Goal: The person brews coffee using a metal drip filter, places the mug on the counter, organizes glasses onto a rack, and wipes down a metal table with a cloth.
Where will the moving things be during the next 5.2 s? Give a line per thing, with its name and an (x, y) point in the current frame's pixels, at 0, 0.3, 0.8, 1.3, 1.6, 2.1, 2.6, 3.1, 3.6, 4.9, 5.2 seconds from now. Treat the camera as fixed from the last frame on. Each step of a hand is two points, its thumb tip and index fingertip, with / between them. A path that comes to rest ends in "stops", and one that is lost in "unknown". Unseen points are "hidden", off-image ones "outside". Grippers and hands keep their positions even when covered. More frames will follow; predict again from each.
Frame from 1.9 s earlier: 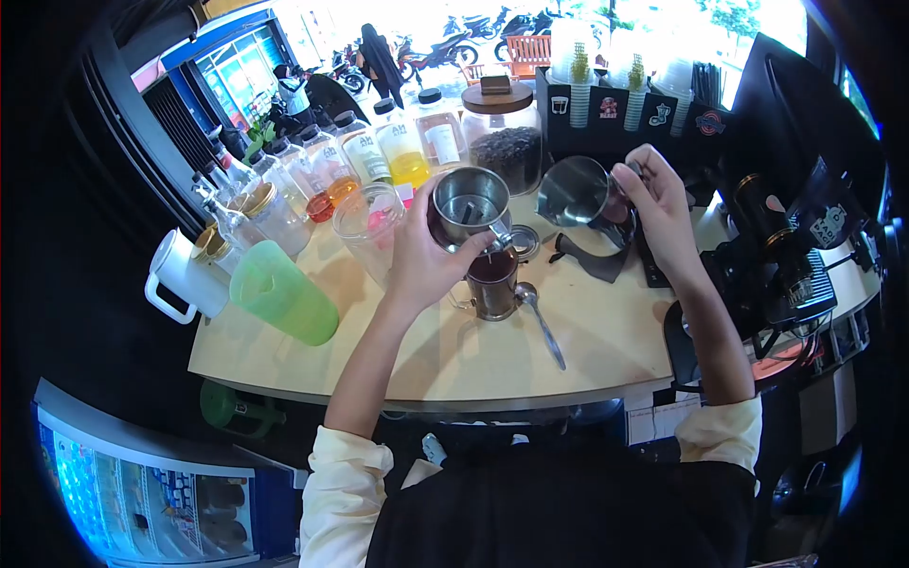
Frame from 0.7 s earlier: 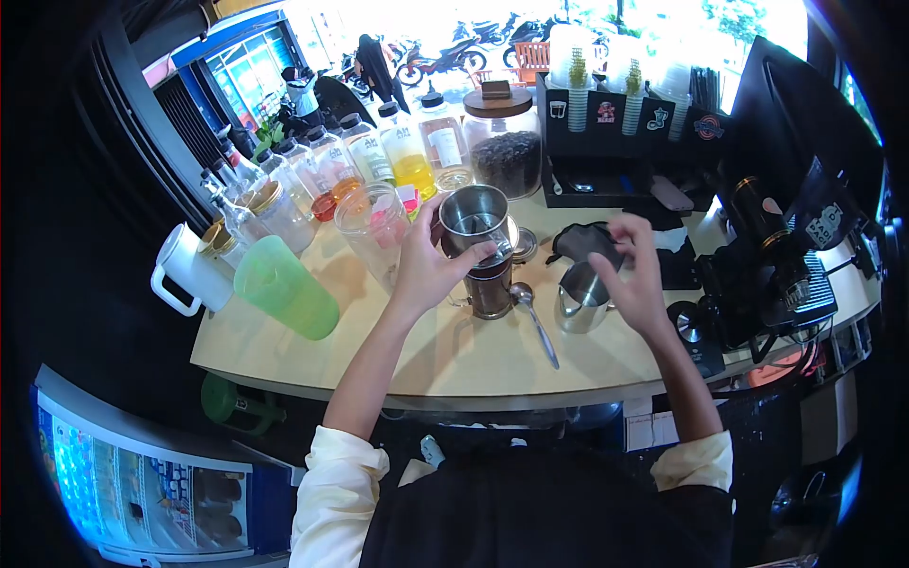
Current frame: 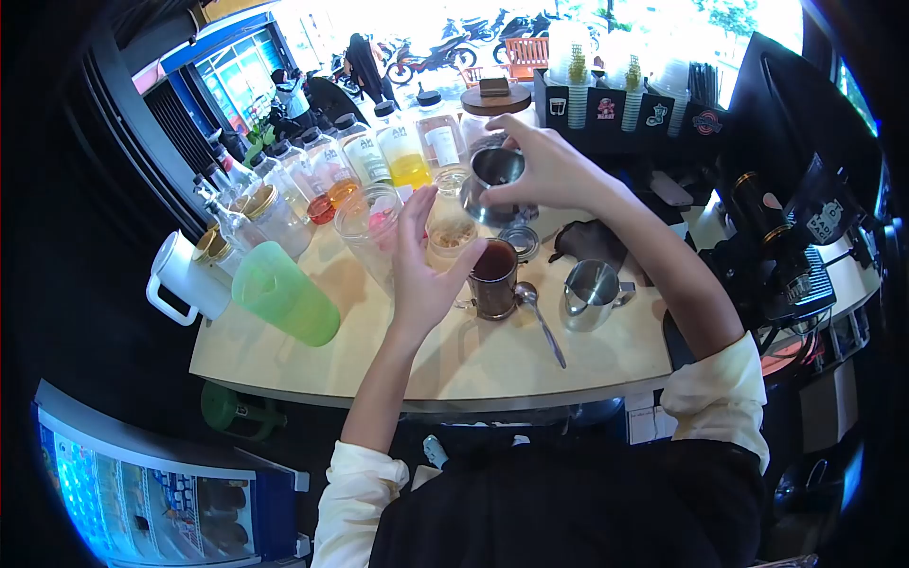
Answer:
metal drip coffee filter: (498, 186) (515, 202) (513, 226) stops
glass mug of coffee: (493, 280) (493, 280) (493, 280) (490, 279) (490, 279) (480, 273) (484, 337) (561, 480) (694, 560) (861, 401) (865, 344)
left hand: (486, 241)/(429, 184) (448, 280)/(407, 232) (447, 292)/(428, 258) (453, 266)/(460, 281) (454, 262)/(467, 277) (434, 256)/(450, 270) (439, 307)/(451, 331) (533, 448)/(524, 471) (705, 537)/(686, 552) (865, 380)/(860, 391) (866, 326)/(864, 338)
right hand: (492, 199)/(490, 126) (508, 211)/(512, 160) (506, 242)/(506, 191) (518, 233)/(517, 191) (559, 264)/(559, 224) (590, 306)/(595, 267) (580, 399)/(599, 365) (584, 557)/(622, 540) outside (858, 414)/(868, 399) (864, 359)/(870, 340)

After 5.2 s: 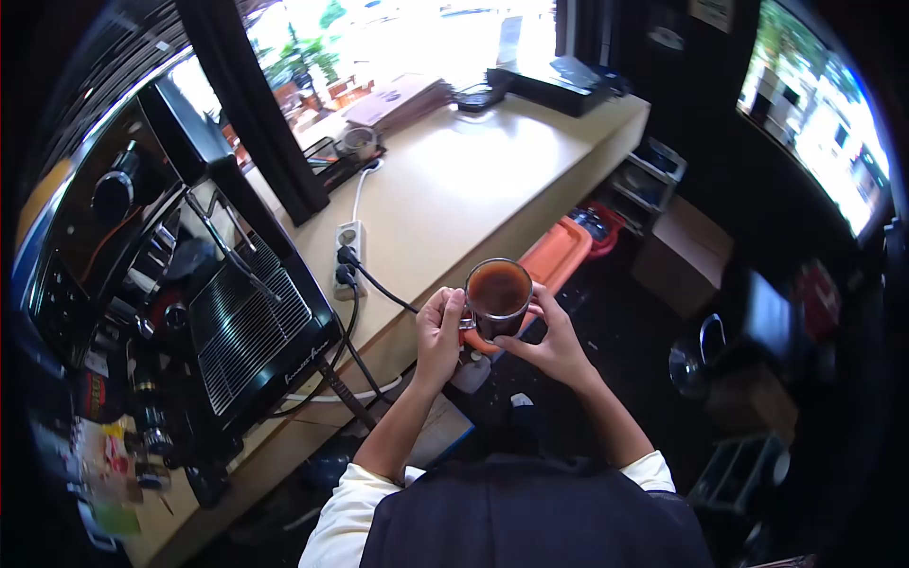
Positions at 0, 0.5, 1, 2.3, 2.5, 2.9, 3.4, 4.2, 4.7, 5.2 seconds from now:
glass mug of coffee: (498, 300) (434, 194) (405, 196) stops
left hand: (453, 285)/(461, 309) (401, 194)/(413, 207) (378, 199)/(389, 206) (416, 286)/(411, 280) (445, 350)/(442, 352) (475, 456)/(473, 461) (488, 492)/(486, 496) outside outside (180, 559)/(176, 559)
right hand: (497, 339)/(515, 279) (452, 221)/(445, 182) (424, 214)/(416, 188) (510, 263)/(519, 264) (546, 321)/(551, 319) (568, 356)/(570, 357) (529, 357)/(533, 358) (466, 505)/(469, 496) (368, 531)/(371, 523) (190, 544)/(191, 542)

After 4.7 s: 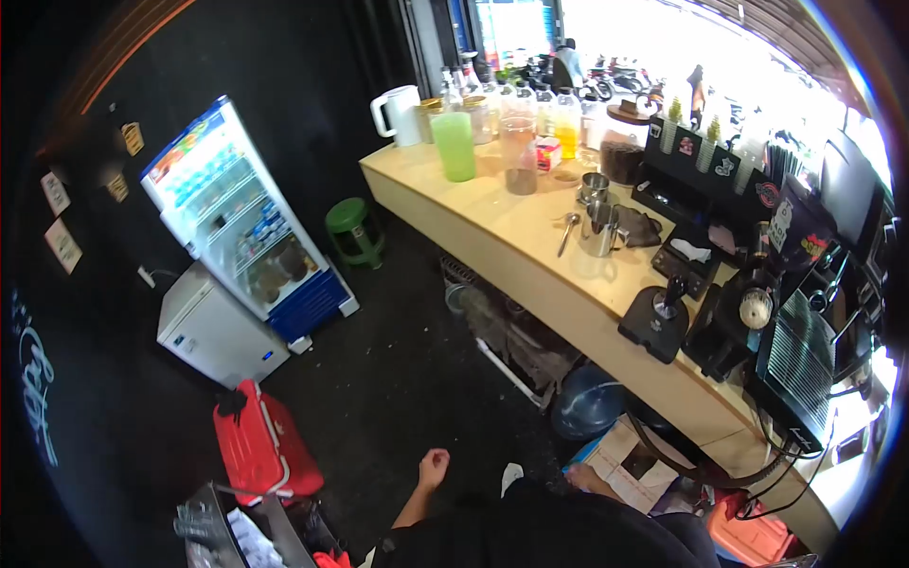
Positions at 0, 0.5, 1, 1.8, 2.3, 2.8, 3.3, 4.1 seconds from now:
steel milk pitcher: (598, 229) (598, 229) (598, 229) (623, 199) (629, 204) stops
round translucent plastic lid: (565, 176) (565, 176) (565, 176) (565, 176) (564, 183) (573, 175) (524, 118) (517, 125)
left hand: (446, 451)/(445, 448) (484, 256)/(481, 250) (515, 208)/(516, 198) (522, 191)/(522, 181) (527, 178)/(501, 150) stops
right hand: (562, 471)/(567, 470) (561, 299)/(559, 297) (624, 235)/(633, 229) (641, 189)/(649, 192) (547, 175)/(556, 159) (555, 172)/(573, 153) (504, 112)/(534, 97) (560, 213)/(570, 215)

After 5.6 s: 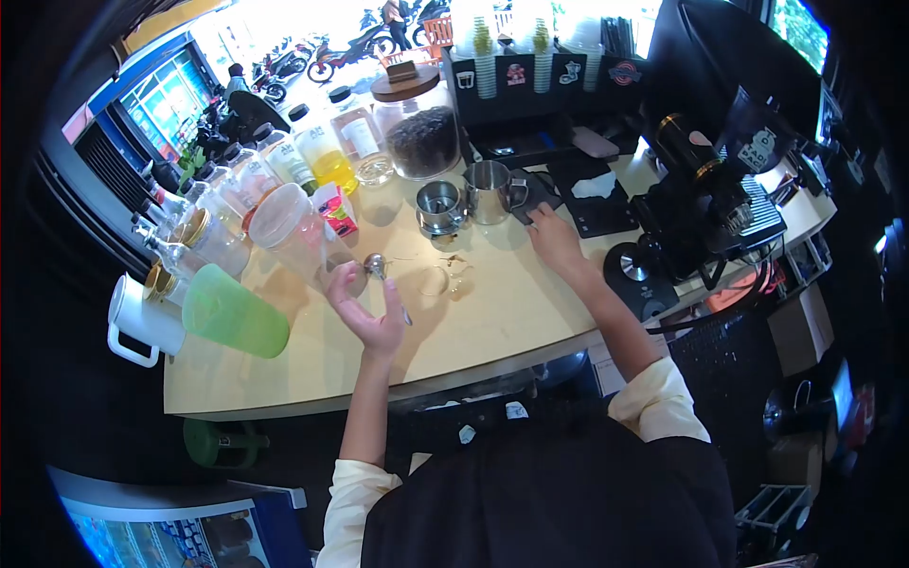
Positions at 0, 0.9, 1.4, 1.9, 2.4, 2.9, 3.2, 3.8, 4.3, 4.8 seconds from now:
dark gray cloth: (534, 196) (525, 249) (539, 322) (668, 482) outside outside outside hidden hidden hidden
left hand: (387, 275)/(343, 261) (360, 338)/(324, 324) (466, 350)/(455, 323) (639, 484)/(651, 453) (727, 541)/(721, 547) outside outside unknown
right hand: (530, 226)/(532, 217) (500, 272)/(500, 236) (537, 358)/(522, 337) (686, 446)/(680, 428) outside outside outside unknown

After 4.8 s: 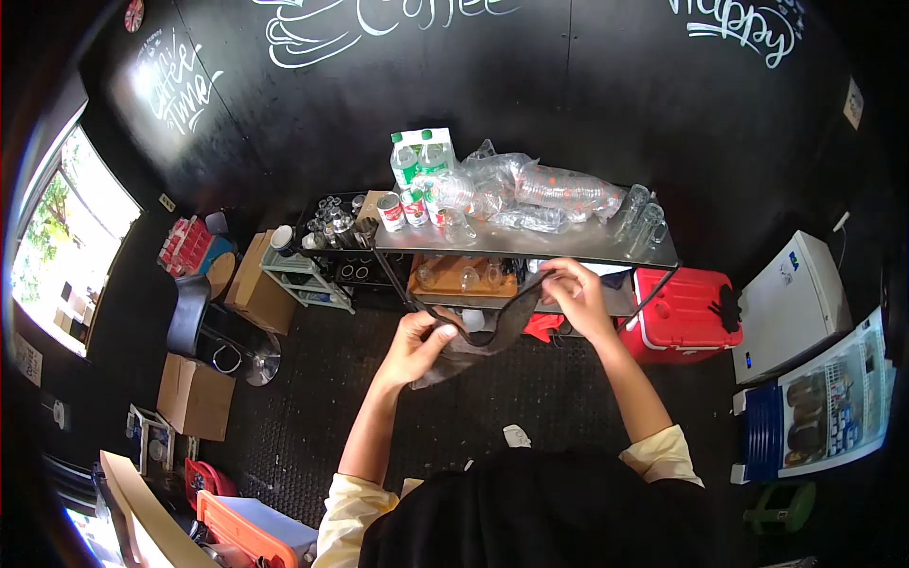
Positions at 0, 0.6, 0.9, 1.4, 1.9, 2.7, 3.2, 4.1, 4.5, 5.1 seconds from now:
dark gray cloth: (480, 341) (508, 356) (509, 374) (511, 356) (572, 333) (614, 217) (628, 198) (631, 204) (631, 204) hidden
empty clear glass mug: (645, 230) (645, 230) (645, 230) (645, 230) (645, 230) (645, 230) (646, 227) (659, 245) (674, 247) (572, 254)
empty clear glass mug: (631, 212) (631, 212) (631, 212) (631, 212) (631, 212) (631, 212) (631, 212) (639, 204) (624, 206) (492, 268)
left hand: (454, 325)/(460, 327) (496, 334)/(492, 322) (493, 338)/(481, 332) (500, 357)/(491, 345) (559, 329)/(554, 321) (593, 236)/(586, 228) (625, 217)/(617, 201) (652, 205)/(643, 181) (646, 202)/(630, 180) (514, 259)/(481, 240)
right hand: (542, 279)/(540, 266) (522, 328)/(493, 295) (523, 334)/(504, 306) (541, 351)/(539, 341) (602, 338)/(600, 326) (626, 241)/(624, 237) (651, 213)/(664, 194) (663, 229)/(678, 225) (683, 228)/(697, 231) (582, 235)/(594, 227)

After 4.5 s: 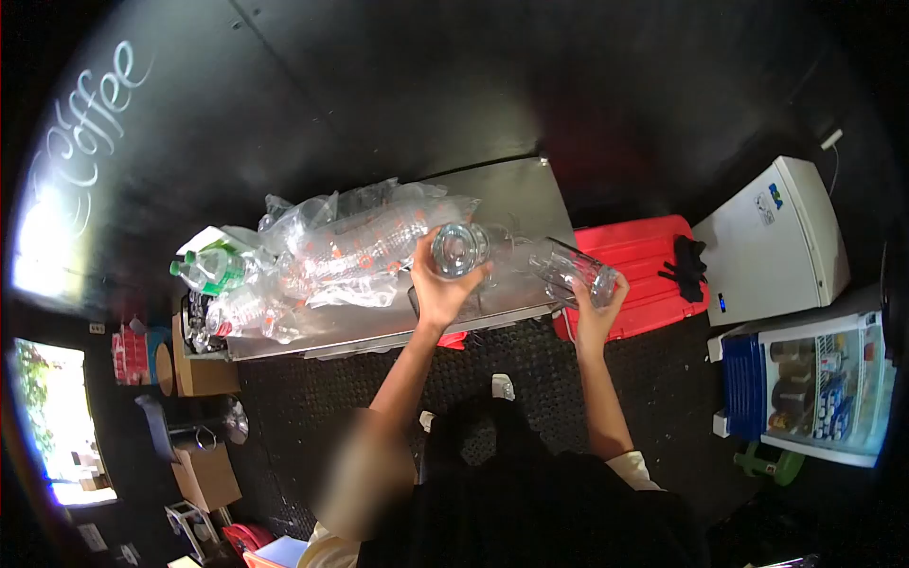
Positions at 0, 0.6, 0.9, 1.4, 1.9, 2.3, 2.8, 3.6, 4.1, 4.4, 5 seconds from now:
empty clear glass mug: (575, 273) (402, 346) (282, 408) (223, 399) (198, 368) (188, 355) (186, 308) (224, 302) (224, 310) (227, 314) (228, 316)
empty clear glass mug: (462, 251) (296, 428) (247, 486) (202, 455) (174, 403) (161, 378) (162, 358) (168, 346) (172, 314) (182, 300) (194, 293)
left hand: (485, 261)/(447, 225) (291, 452)/(258, 432) (240, 501)/(216, 492) (192, 462)/(175, 458) (163, 406)/(151, 401) (150, 382)/(141, 374) (151, 362)/(142, 351) (155, 349)/(148, 338) (159, 320)/(153, 307) (169, 304)/(164, 292) (182, 299)/(176, 285)
right hand: (573, 278)/(607, 265) (371, 376)/(394, 343) (251, 448)/(252, 415) (193, 424)/(194, 399) (168, 381)/(169, 357) (158, 365)/(161, 347) (157, 325)/(155, 306) (196, 313)/(196, 293) (200, 317)/(193, 297) (205, 321)/(198, 301) (205, 321)/(202, 302)

